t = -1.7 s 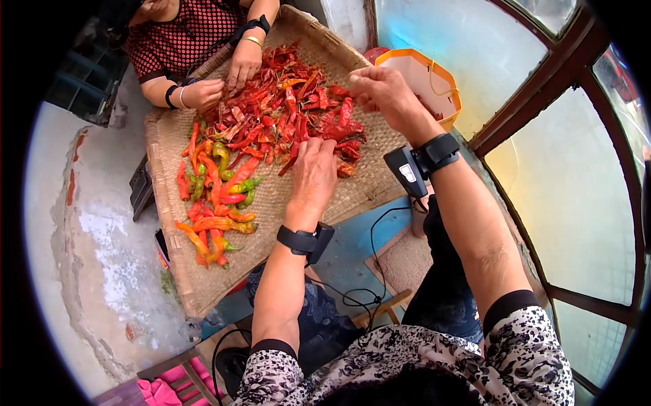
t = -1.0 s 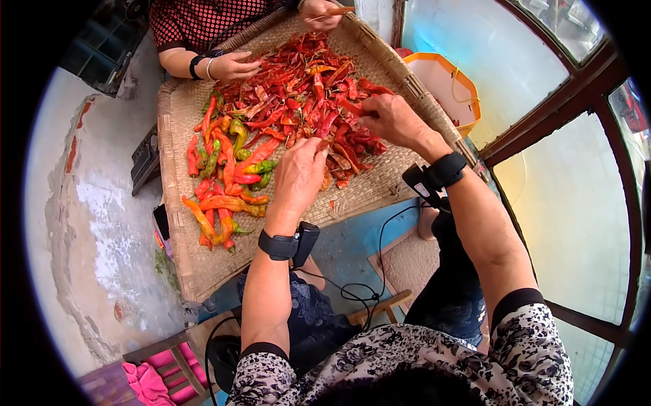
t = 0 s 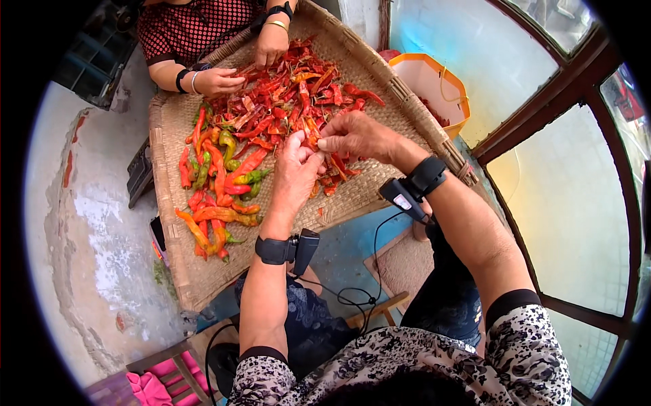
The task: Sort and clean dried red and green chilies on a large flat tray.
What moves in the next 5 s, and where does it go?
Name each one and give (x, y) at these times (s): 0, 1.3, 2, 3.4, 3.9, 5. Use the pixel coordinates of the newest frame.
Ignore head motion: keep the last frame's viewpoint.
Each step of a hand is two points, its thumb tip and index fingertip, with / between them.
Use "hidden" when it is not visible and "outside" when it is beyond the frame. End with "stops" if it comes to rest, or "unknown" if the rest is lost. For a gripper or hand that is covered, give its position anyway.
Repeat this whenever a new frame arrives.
glossy red dried chili: hidden (311, 120) (389, 71) hidden hidden hidden
yellow-orange dried chili: hidden (333, 167) (336, 169) (306, 127) hidden hidden
orange dried chili: hidden hidden hidden hidden (338, 163) (334, 118)
left hand: (322, 150)/(312, 133) (306, 138)/(306, 132) (323, 165)/(332, 155) (311, 137)/(313, 140) (324, 159)/(326, 149) (311, 152)/(305, 150)
right hand: (322, 142)/(327, 145) (402, 67)/(396, 73) (386, 76)/(384, 83) (316, 152)/(325, 155) (412, 64)/(406, 72) (344, 122)/(352, 124)

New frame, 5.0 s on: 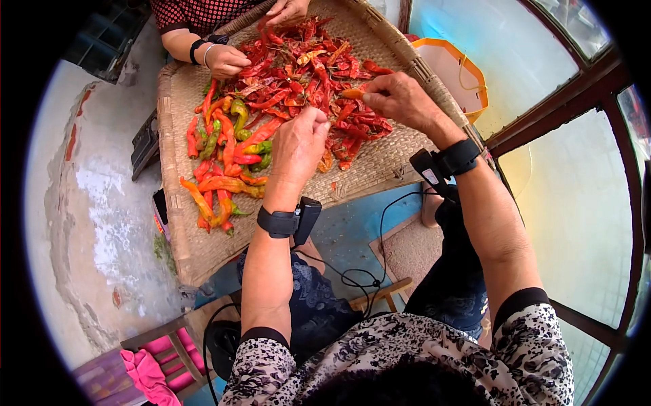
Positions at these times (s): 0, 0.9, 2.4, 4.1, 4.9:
left hand: (327, 125)/(320, 123) (326, 119)/(332, 122) (325, 132)/(322, 129) (337, 149)/(336, 142) (317, 147)/(310, 139)
right hand: (363, 97)/(370, 100) (379, 70)/(374, 75) (336, 139)/(338, 131) (386, 65)/(385, 71) (327, 107)/(317, 94)

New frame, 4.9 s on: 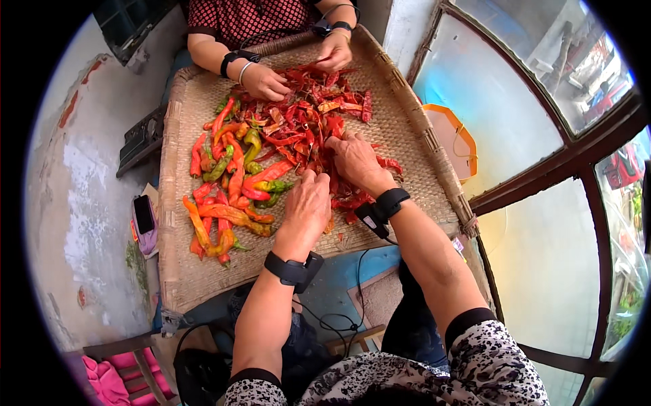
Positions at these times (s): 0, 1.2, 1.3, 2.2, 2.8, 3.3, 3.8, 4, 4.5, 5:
curved red chili: hidden hidden hidden hidden hidden hidden (375, 159) (375, 159) (370, 152) (391, 143)
left hand: (325, 194)/(322, 185) (331, 174)/(327, 171) (328, 173)/(324, 171) (345, 169)/(344, 161) (355, 173)/(357, 167) (341, 170)/(340, 159) (379, 199)/(376, 183) (368, 199)/(371, 186) (348, 196)/(349, 188) (358, 192)/(356, 176)
right hand: (338, 156)/(330, 141) (370, 142)/(360, 144) (376, 136)/(363, 141) (374, 172)/(373, 165) (423, 129)/(415, 132) (375, 155)/(377, 153) (461, 124)/(449, 125) (400, 149)/(396, 149) (386, 160)/(385, 157) (394, 141)/(395, 140)

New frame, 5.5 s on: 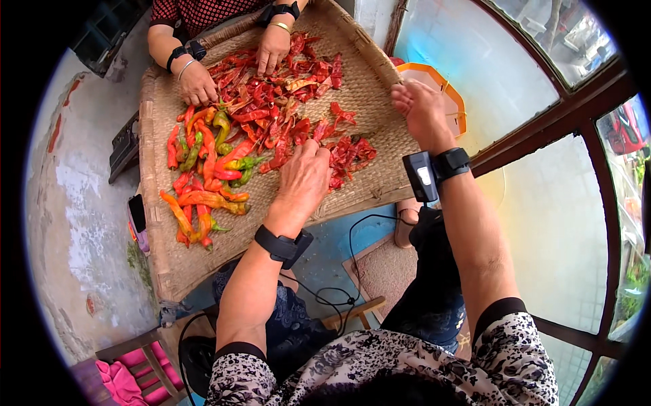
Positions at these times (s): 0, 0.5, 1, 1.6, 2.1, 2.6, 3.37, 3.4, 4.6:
long red chili: hidden (328, 127) (339, 137) (346, 138) (340, 131) (369, 104) hidden hidden hidden
broad tapered red chili: hidden hidden hidden hidden hidden hidden (331, 142) (326, 139) (309, 128)
left hand: (326, 170)/(323, 157) (324, 168)/(319, 153) (331, 148)/(324, 147) (336, 151)/(328, 152) (322, 143)/(324, 136) (321, 144)/(314, 115) (323, 157)/(326, 137) (321, 156)/(322, 136) (312, 130)/(307, 129)
right hand: (404, 79)/(397, 81) (350, 117)/(350, 115) (365, 128)/(361, 123) (361, 133)/(353, 112) (360, 129)/(362, 116) (393, 109)/(395, 104) (370, 129)/(366, 126) (371, 128)/(367, 125) (347, 126)/(348, 112)

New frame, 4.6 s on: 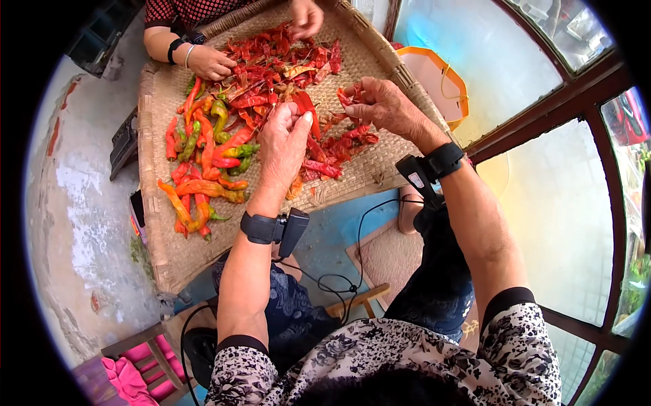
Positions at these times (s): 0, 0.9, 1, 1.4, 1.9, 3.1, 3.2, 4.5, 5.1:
broad tapered red chili: (307, 112) (315, 113) (320, 114) (361, 82) hidden hidden hidden hidden hidden
dark chili scrap: hidden (356, 123) (356, 123) (356, 123) (356, 123) (362, 112) (369, 94) hidden hidden
dark red chili piece: hidden hidden hidden (370, 138) (370, 138) (370, 138) (370, 138) (370, 138) (371, 119)
left hand: (309, 114)/(305, 114) (319, 120)/(314, 118) (323, 121)/(317, 119) (315, 119)/(310, 113) (310, 151)/(317, 144) (302, 138)/(302, 130) (303, 138)/(302, 131) (312, 139)/(310, 134) (314, 138)/(313, 134)
right hand: (345, 109)/(347, 95) (409, 64)/(400, 68) (367, 87)/(364, 88) (365, 77)/(363, 86) (439, 58)/(433, 60) (365, 116)/(367, 109) (374, 101)/(377, 94) (418, 64)/(420, 50) (379, 118)/(374, 117)

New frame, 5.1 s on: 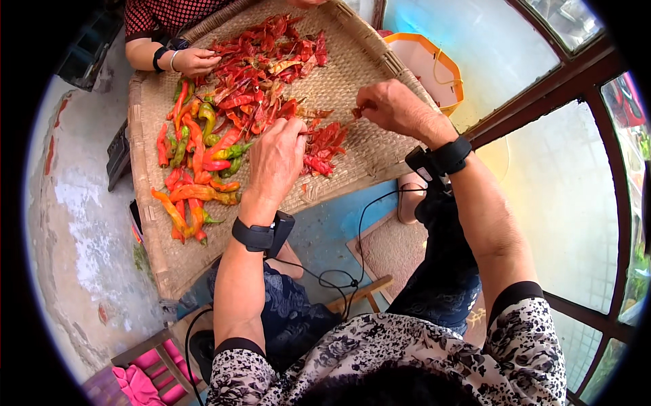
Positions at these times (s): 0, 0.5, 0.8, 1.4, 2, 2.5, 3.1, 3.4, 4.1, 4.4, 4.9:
dark red chili piece: (359, 111) (408, 51) hidden hidden hidden hidden hidden hidden hidden hidden hidden
pale red wrinkled chili: hidden (356, 101) (356, 101) (352, 122) (427, 35) hidden hidden hidden hidden hidden hidden
short red dried chili: hidden hidden hidden hidden hidden (290, 121) (353, 49) hidden hidden hidden hidden
slender red dried chili: hidden hidden hidden hidden hidden hidden hidden hidden (294, 90) (339, 59) hidden
left hand: (301, 134)/(300, 130) (302, 134)/(300, 130) (300, 134)/(299, 130) (294, 137)/(291, 132) (292, 135)/(288, 130) (284, 129)/(281, 120) (275, 122)/(270, 115) (291, 138)/(289, 126) (295, 148)/(295, 145) (295, 148)/(296, 144) (308, 161)/(303, 152)
right hand: (368, 108)/(364, 107) (415, 53)/(415, 44) (377, 83)/(366, 75) (360, 114)/(360, 108) (423, 47)/(427, 32) (299, 124)/(292, 117) (353, 59)/(350, 66) (405, 43)/(398, 50) (305, 93)/(306, 90) (354, 58)/(356, 52) (389, 55)/(388, 50)

